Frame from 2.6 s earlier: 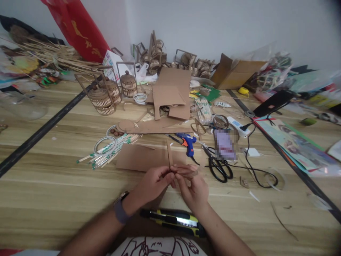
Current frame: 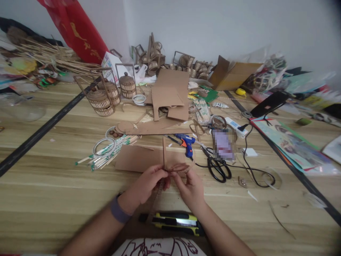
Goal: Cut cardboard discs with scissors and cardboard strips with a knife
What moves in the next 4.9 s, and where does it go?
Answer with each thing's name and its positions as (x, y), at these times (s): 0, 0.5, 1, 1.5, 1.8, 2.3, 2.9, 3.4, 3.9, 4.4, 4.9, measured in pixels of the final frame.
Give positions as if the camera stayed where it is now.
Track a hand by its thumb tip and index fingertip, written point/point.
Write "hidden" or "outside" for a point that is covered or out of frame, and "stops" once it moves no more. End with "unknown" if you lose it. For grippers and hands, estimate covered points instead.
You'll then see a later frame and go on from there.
left hand: (170, 172)/(170, 180) (168, 168)/(166, 181) (166, 171)/(166, 179) (167, 174)/(166, 180) (171, 172)/(169, 177) (165, 171)/(166, 172) (164, 172)/(166, 173) (163, 173)/(166, 175) (162, 173)/(164, 177) (162, 172)/(163, 178) (163, 172)/(166, 174)

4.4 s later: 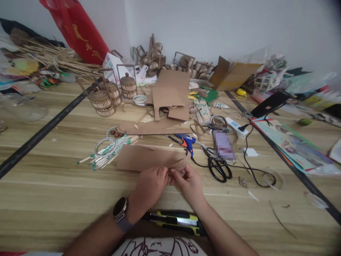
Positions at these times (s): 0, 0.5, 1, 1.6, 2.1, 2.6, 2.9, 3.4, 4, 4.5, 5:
left hand: (163, 172)/(164, 177) (164, 171)/(167, 174) (163, 172)/(164, 178) (162, 172)/(163, 179) (161, 171)/(163, 174) (161, 170)/(163, 173) (168, 167)/(168, 176) (169, 172)/(169, 178) (172, 174)/(171, 181) (171, 170)/(173, 177) (172, 171)/(174, 179)
right hand: (170, 169)/(174, 174) (172, 167)/(177, 171) (170, 168)/(174, 173) (168, 170)/(173, 175) (171, 168)/(174, 170) (170, 170)/(173, 172) (173, 167)/(176, 169) (172, 171)/(173, 174) (176, 164)/(178, 168) (173, 171)/(169, 170) (181, 164)/(178, 167)

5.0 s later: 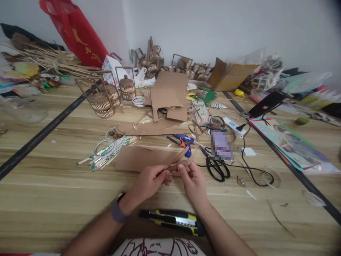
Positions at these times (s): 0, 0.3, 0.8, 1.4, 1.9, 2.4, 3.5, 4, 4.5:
left hand: (170, 171)/(172, 179) (169, 169)/(173, 171) (170, 172)/(171, 180) (168, 167)/(167, 174) stops
right hand: (178, 164)/(176, 167) (173, 168)/(171, 166) (177, 166)/(173, 166) (177, 166)/(176, 168) (173, 170)/(169, 169) (172, 171)/(169, 171) (175, 170)/(173, 173) (179, 166)/(176, 168) (169, 170)/(174, 168)

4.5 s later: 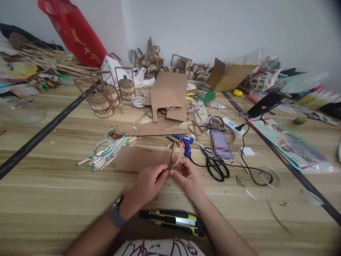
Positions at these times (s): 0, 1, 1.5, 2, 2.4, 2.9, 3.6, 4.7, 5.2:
left hand: (167, 171)/(168, 175) (169, 173)/(166, 183) (169, 172)/(168, 179) (168, 173)/(166, 183) (166, 172)/(165, 179) (168, 174)/(167, 184) (164, 172)/(165, 181) (170, 171)/(170, 182) (172, 172)/(170, 181)
right hand: (169, 170)/(173, 168) (173, 170)/(172, 175) (172, 171)/(169, 172) (175, 169)/(170, 169) (170, 173)/(168, 174) (175, 169)/(170, 170) (172, 173)/(168, 174) (173, 173)/(169, 174) (173, 171)/(170, 171)

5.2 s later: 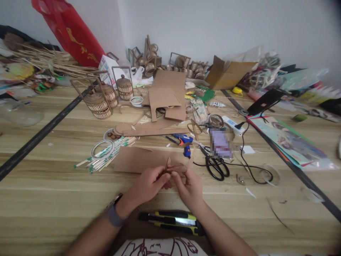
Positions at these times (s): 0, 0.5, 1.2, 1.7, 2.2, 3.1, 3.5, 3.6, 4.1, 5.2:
long corrugated cardboard strip: (166, 171) (166, 170) (160, 175) (161, 175) (163, 173) (165, 173) (163, 172) (163, 172) (164, 171) (163, 181)
curled brown paper strip: hidden hidden (177, 151) (179, 155) (179, 160) (182, 157) (181, 157) (181, 157) (179, 160) (178, 155)
right hand: (172, 171)/(169, 171) (174, 169)/(171, 170) (168, 176)/(163, 174) (174, 169)/(171, 167) (174, 170)/(171, 170) (177, 167)/(175, 168) (171, 173)/(168, 168) (170, 173)/(167, 169) (174, 172)/(170, 169) (181, 160)/(178, 163)

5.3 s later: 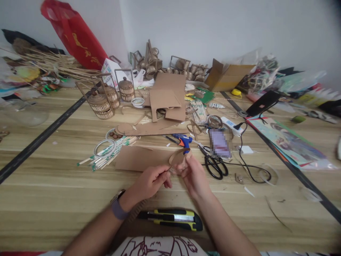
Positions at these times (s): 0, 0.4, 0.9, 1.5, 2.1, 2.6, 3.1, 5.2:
long corrugated cardboard strip: (163, 178) (170, 179) (184, 193) (100, 140) (93, 144) stops
curled brown paper strip: (178, 155) (181, 160) (197, 149) (197, 149) (199, 126) (197, 129) stops
left hand: (172, 172)/(169, 183) (176, 180)/(169, 189) (184, 204)/(169, 220) (97, 142)/(98, 142) (143, 175)/(150, 152) (148, 166)/(153, 146) (153, 146)/(154, 140) (159, 118)/(158, 114)
right hand: (187, 154)/(183, 161) (177, 164)/(176, 166) (190, 155)/(191, 161) (191, 154)/(190, 155) (200, 133)/(199, 132) (188, 146)/(189, 141) (175, 159)/(173, 152) (184, 114)/(183, 115)

